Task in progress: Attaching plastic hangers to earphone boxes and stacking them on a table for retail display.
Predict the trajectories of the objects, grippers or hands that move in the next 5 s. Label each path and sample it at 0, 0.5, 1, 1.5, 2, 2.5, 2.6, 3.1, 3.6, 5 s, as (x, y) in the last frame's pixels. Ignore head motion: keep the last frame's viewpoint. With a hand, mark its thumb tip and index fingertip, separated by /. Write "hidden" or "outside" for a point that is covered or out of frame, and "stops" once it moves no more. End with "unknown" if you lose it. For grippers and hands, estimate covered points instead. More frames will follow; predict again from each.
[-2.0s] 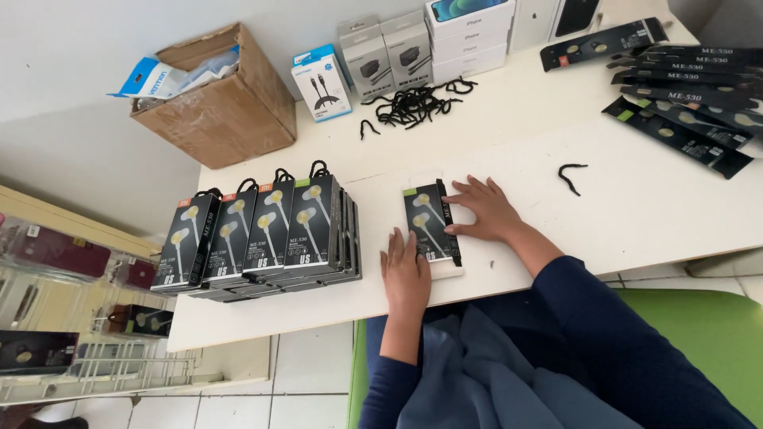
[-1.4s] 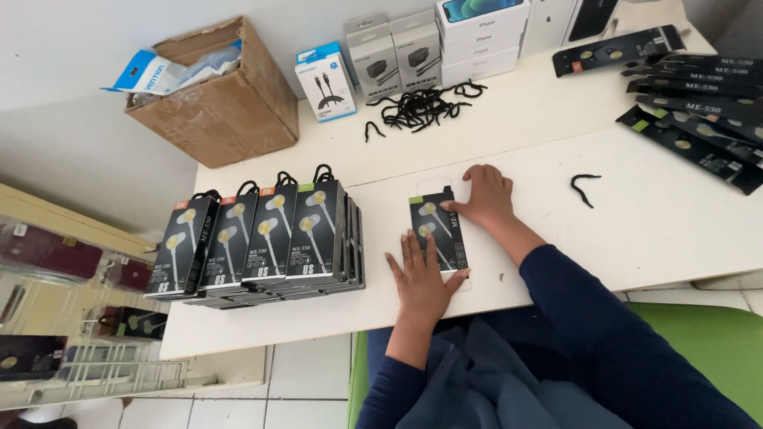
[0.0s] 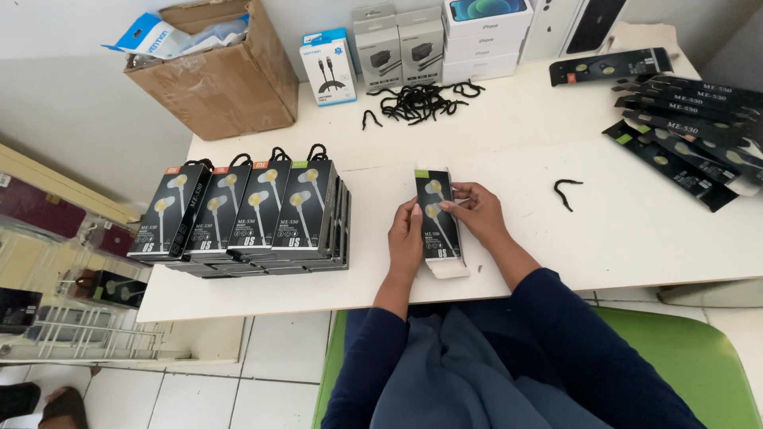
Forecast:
black earphone box with green label: (439, 218) (442, 222) (448, 240) (450, 199) (429, 180) (431, 208) (437, 214) (446, 243) (439, 221) (438, 200)
left hand: (413, 208)/(417, 198) (428, 215)/(412, 194) (422, 210)/(426, 218) (440, 215)/(438, 230) (417, 211)/(422, 226) (418, 203)/(423, 218) (425, 211)/(428, 224) (417, 204)/(427, 215) (425, 209)/(426, 222) (429, 215)/(440, 220)
right hand: (440, 203)/(453, 186) (450, 203)/(453, 190) (445, 198)/(448, 210) (457, 181)/(455, 195) (444, 206)/(450, 213) (441, 211)/(441, 215) (445, 200)/(441, 206) (438, 212)/(442, 219) (441, 202)/(445, 214) (446, 208)/(455, 172)

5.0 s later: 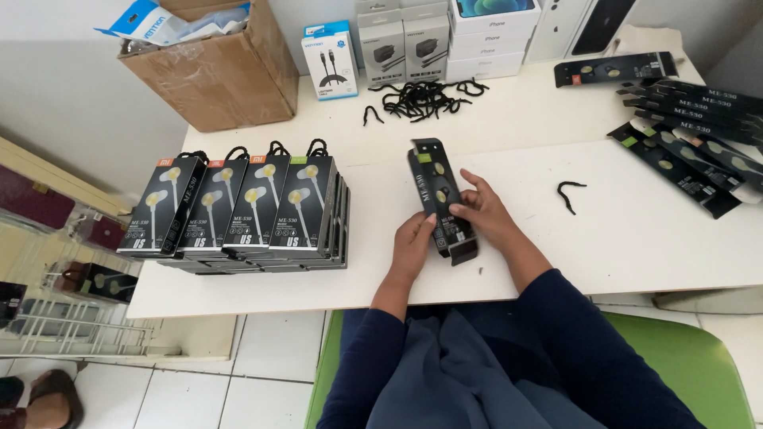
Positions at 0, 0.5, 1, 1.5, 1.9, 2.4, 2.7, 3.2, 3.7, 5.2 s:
black earphone box with green label: (441, 200) (451, 220) (452, 245) (452, 207) (437, 186) (462, 163) (414, 176) (426, 191) (440, 219) (421, 211)
left hand: (432, 216)/(443, 221) (430, 211)/(435, 210) (425, 211)/(429, 219) (440, 217)/(439, 227) (430, 208)/(433, 222) (440, 216)/(407, 187) (447, 218)/(435, 207) (418, 205)/(424, 212) (430, 213)/(432, 211) (401, 205)/(356, 199)
right hand: (450, 209)/(459, 173) (449, 205)/(449, 205) (445, 209)/(447, 213) (459, 191)/(458, 196) (446, 205)/(447, 209) (463, 192)/(471, 199) (445, 215)/(436, 199) (447, 218)/(455, 215) (445, 205)/(446, 207) (439, 224)/(436, 191)

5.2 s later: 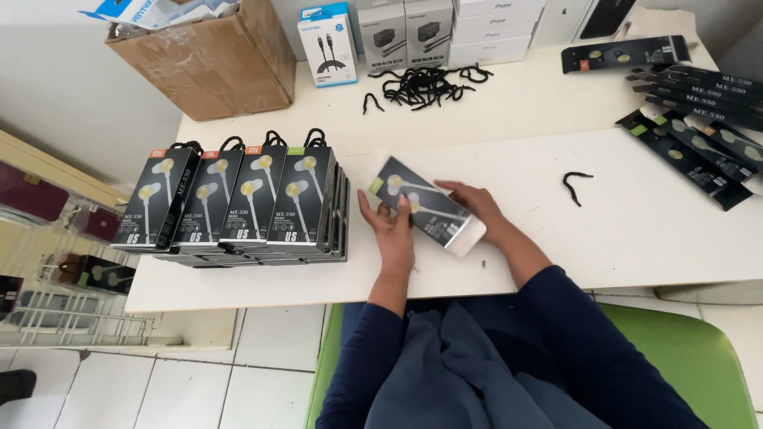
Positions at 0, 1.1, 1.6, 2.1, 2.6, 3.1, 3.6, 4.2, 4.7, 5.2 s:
black earphone box with green label: (423, 204) (449, 227) (451, 234) (466, 251) (464, 259) (459, 254) (453, 151) (427, 195) (449, 206) (499, 208)
short black hanger cord: (565, 180) (565, 180) (565, 180) (565, 180) (565, 180) (565, 180) (565, 180) (565, 180) (565, 180) (547, 199)
left hand: (403, 198)/(357, 191) (420, 203)/(399, 176) (442, 212)/(410, 181) (446, 217)/(429, 213) (454, 225)/(429, 190) (445, 215)/(434, 203) (411, 209)/(397, 179) (436, 205)/(396, 172) (456, 218)/(443, 189) (512, 240)/(496, 190)
right hand: (442, 216)/(439, 182) (464, 195)/(470, 153) (454, 204)/(455, 172) (448, 205)/(460, 175) (456, 203)/(454, 196) (448, 211)/(449, 196) (490, 166)/(506, 167) (439, 213)/(452, 211) (479, 217)/(482, 203) (552, 217)/(549, 214)

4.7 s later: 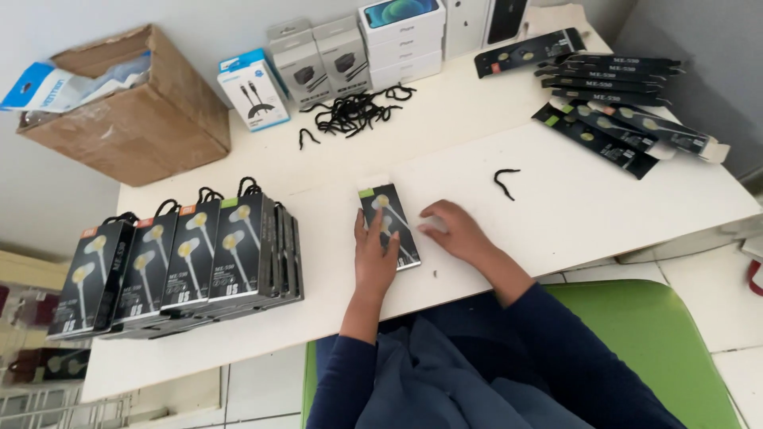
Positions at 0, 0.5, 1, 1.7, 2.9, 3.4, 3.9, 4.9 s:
black earphone box with green label: (389, 225) (435, 218) (387, 270) (382, 326) (376, 310) (375, 302) (382, 313) (385, 310)
short black hanger cord: (497, 179) (483, 198) (448, 243) (409, 281) hidden (373, 298) (383, 303) (409, 261)
left hand: (397, 235)/(380, 210) (453, 246)/(429, 201) (403, 296)/(374, 241) (395, 358)/(361, 292) (372, 307)/(367, 294) (365, 303)/(364, 310) (424, 323)/(365, 279) (415, 319)/(375, 290)
right hand: (421, 229)/(420, 215) (491, 214)/(488, 212) (459, 251)/(449, 235) (401, 288)/(420, 279) (388, 296)/(385, 288) (401, 285)/(396, 290) (409, 275)/(388, 291) (423, 282)/(432, 271)

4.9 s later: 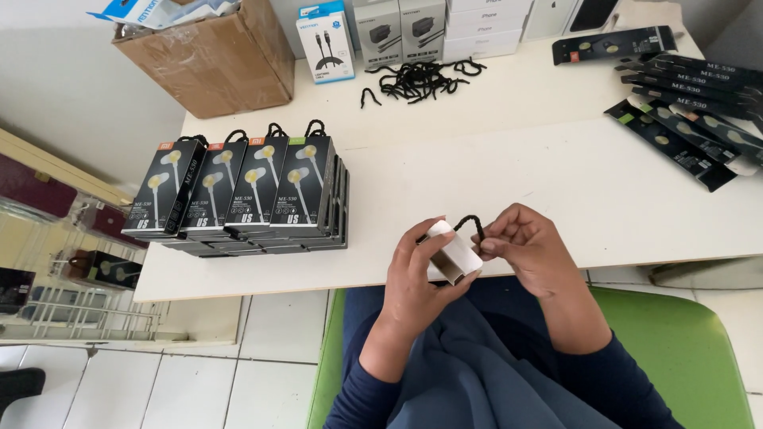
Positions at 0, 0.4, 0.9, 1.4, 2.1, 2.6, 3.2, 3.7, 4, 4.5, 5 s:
black earphone box with green label: (451, 255) (452, 257) (453, 257) (448, 250) (448, 252) (446, 250) (457, 254) (438, 232) (445, 221) stops
short black hanger cord: (472, 220) (467, 224) (468, 230) (461, 226) (457, 227) (464, 227) (477, 222) (440, 181) (450, 167) (448, 167) (441, 165)
left hand: (476, 271)/(447, 233) (475, 270)/(451, 234) (476, 272)/(456, 233) (470, 262)/(454, 256) (452, 254)/(443, 258) (466, 285)/(441, 254) (485, 276)/(435, 237) (438, 203)/(412, 170) (467, 267)/(425, 206) stops
right hand: (483, 243)/(494, 233) (470, 251)/(480, 242) (472, 251)/(471, 247) (476, 254)/(470, 255) (473, 251)/(470, 258) (481, 241)/(476, 249) (484, 224)/(506, 224) (457, 211)/(470, 183) (448, 209)/(456, 179) (429, 235)/(428, 203) (423, 219)/(423, 191)

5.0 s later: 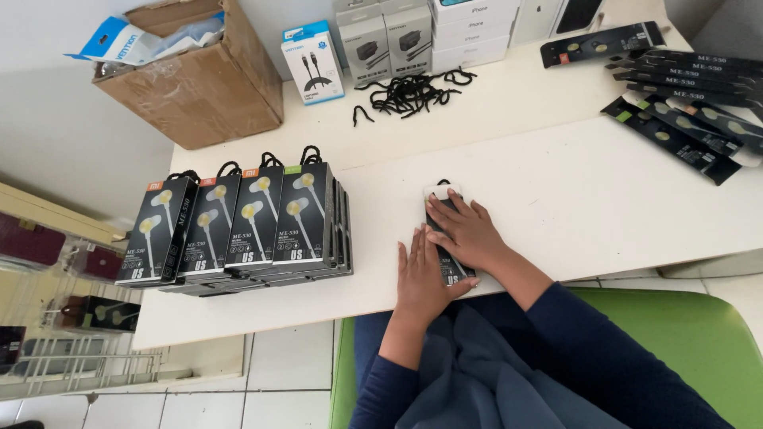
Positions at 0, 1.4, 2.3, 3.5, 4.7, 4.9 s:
black earphone box with green label: (451, 240) (449, 237) (446, 237) (449, 236) (443, 229) (439, 225)
left hand: (480, 286)/(429, 230) (480, 284)/(425, 228) (479, 291)/(422, 225) (482, 287)/(426, 225) (463, 274)/(433, 225) (456, 266)/(431, 230)
right hand: (430, 238)/(427, 208) (443, 216)/(461, 181) (434, 202)/(452, 179) (436, 230)/(455, 179) (428, 247)/(453, 194) (425, 242)/(450, 192)

